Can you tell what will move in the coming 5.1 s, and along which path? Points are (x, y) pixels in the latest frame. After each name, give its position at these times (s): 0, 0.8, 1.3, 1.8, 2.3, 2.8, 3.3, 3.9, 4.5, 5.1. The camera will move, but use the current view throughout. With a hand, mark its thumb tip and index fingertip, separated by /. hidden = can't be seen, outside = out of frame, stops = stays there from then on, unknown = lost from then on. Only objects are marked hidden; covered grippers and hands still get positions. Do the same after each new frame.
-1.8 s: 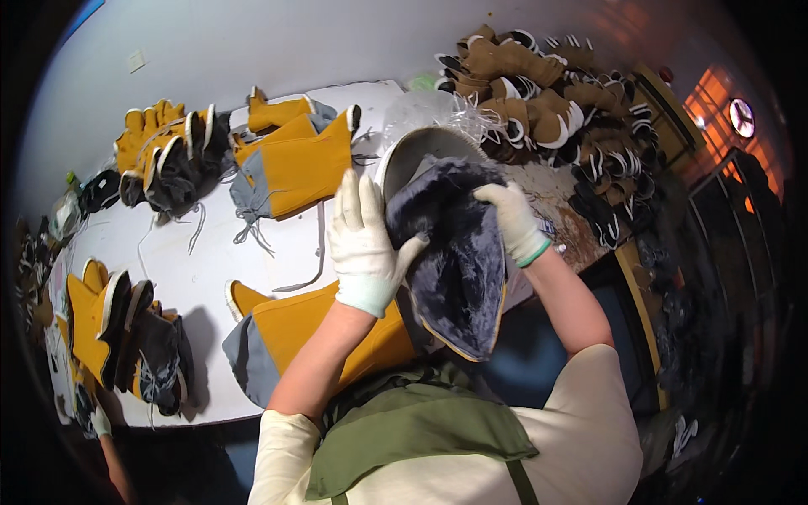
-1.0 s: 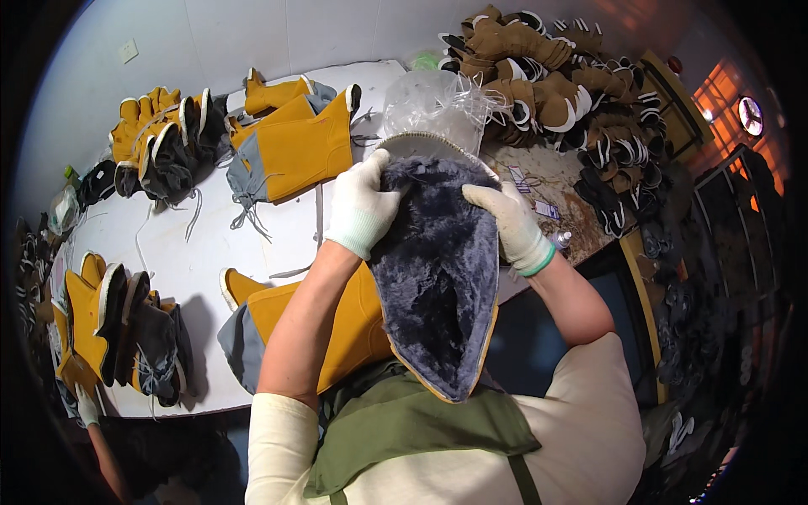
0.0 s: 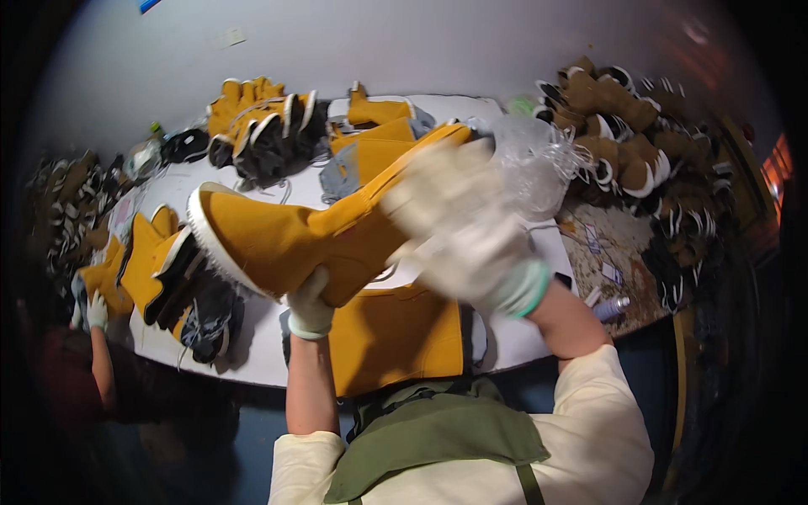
yellow fur-lined boot upper with grey cuff: (347, 234) (369, 264) (358, 262) (366, 279) (357, 283) (358, 292) (396, 327) (380, 321) (382, 320) (388, 313)
yellow fur-lined boot upper with grey cuff: (376, 160) (376, 160) (376, 160) (376, 160) (376, 160) (376, 160) (376, 160) (376, 160) (376, 160) (395, 160)
left hand: (322, 268)/(314, 239) (299, 257)/(326, 239) (264, 245)/(283, 213) (286, 243)/(300, 221) (288, 246)/(302, 224) (269, 220)/(264, 190) (328, 284)/(315, 267) (306, 295)/(278, 275) (377, 304)/(363, 278) (383, 310)/(370, 288)
right hand: (404, 256)/(399, 196) (459, 190)/(448, 177) (443, 325)/(427, 327) (410, 364)/(398, 362) (415, 359)/(398, 354) (507, 201)/(490, 195) (467, 291)/(459, 286) (440, 292)/(460, 277) (389, 308)/(386, 275) (397, 196)/(395, 213)

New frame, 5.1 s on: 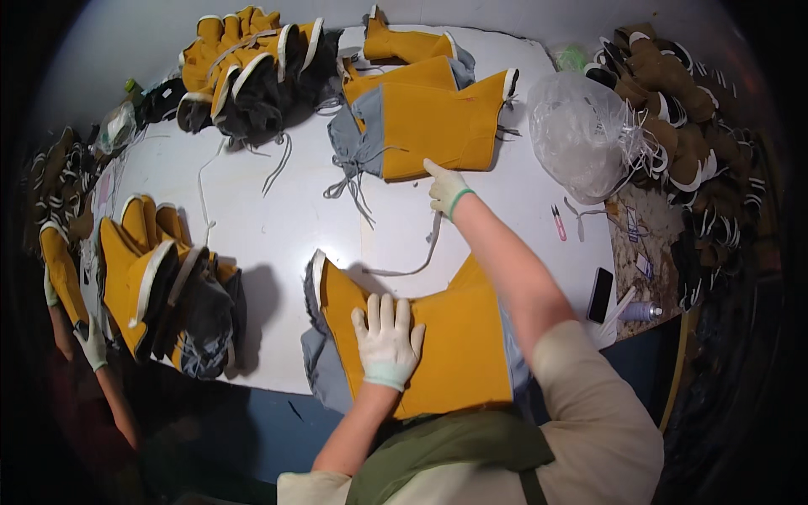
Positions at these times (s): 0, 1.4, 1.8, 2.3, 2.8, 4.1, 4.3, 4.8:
yellow fur-lined boot upper with grey cuff: (429, 343) (442, 486) stops
yellow fur-lined boot upper with grey cuff: (436, 129) (478, 297) (505, 429) (487, 402) (497, 445) (574, 429) (588, 410) (624, 433)
left hand: (418, 326)/(401, 301) (298, 287)/(296, 244) (323, 358)/(305, 311) (323, 361)/(264, 363) (511, 345)/(513, 344) (535, 481)/(548, 483) (543, 463)/(555, 464) (530, 450)/(549, 451)
right hand: (426, 163)/(422, 182) (485, 303)/(472, 288) (667, 274)/(660, 214) (576, 269)/(558, 261) (574, 299)/(561, 281) (659, 283)/(650, 254) (662, 279)/(655, 256) (690, 322)/(669, 255)

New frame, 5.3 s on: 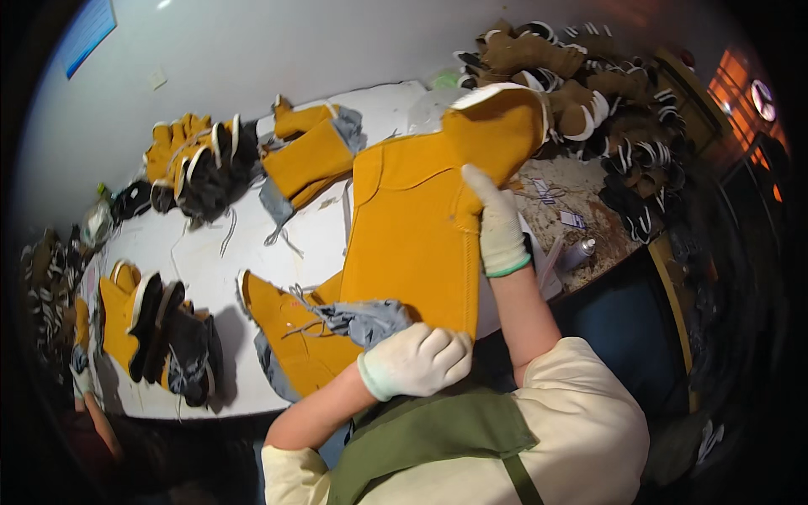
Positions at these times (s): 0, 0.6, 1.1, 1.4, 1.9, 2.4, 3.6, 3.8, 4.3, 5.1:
yellow fur-lined boot upper with grey cuff: (414, 240) (448, 221) (475, 222) (485, 223) (451, 226) (444, 252) (412, 214) (416, 206) (376, 197) (235, 209)
left hand: (451, 353)/(460, 337) (398, 312)/(393, 275) (455, 302)/(468, 289) (528, 255)/(487, 189) (515, 196)/(509, 185) (464, 75)/(489, 54) (336, 234)/(317, 213) (332, 287)/(309, 256) (300, 307)/(302, 307) (101, 267)/(113, 261)
right hand: (468, 170)/(461, 160) (552, 195)/(527, 152) (539, 176)/(516, 149) (500, 198)/(483, 167) (434, 263)/(420, 223) (467, 177)/(441, 149) (454, 144)/(438, 153) (467, 141)/(450, 147) (441, 131)/(420, 137) (399, 155)/(407, 124)

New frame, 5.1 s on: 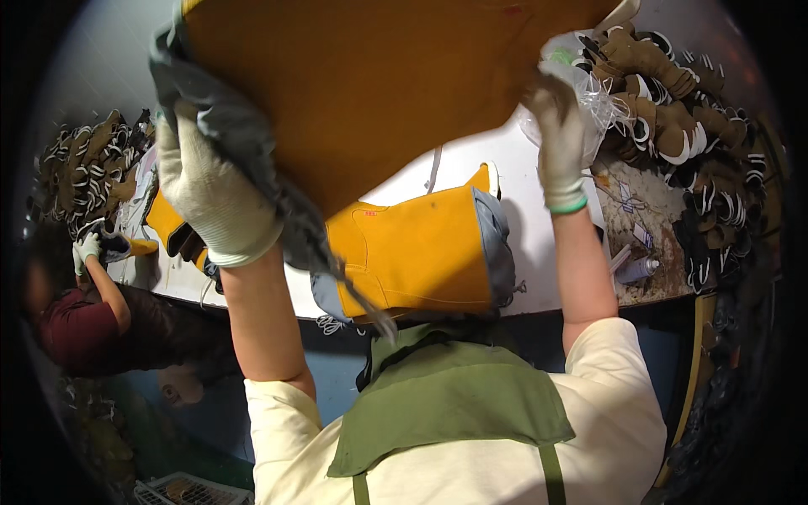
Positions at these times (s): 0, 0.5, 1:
yellow fur-lined boot upper with grey cuff: (360, 82) (402, 246) (411, 252)
left hand: (186, 100)/(204, 95) (278, 228)/(313, 204) (312, 257)/(317, 247)
right hand: (529, 93)/(537, 71) (487, 213)/(472, 197) (491, 211)/(484, 204)

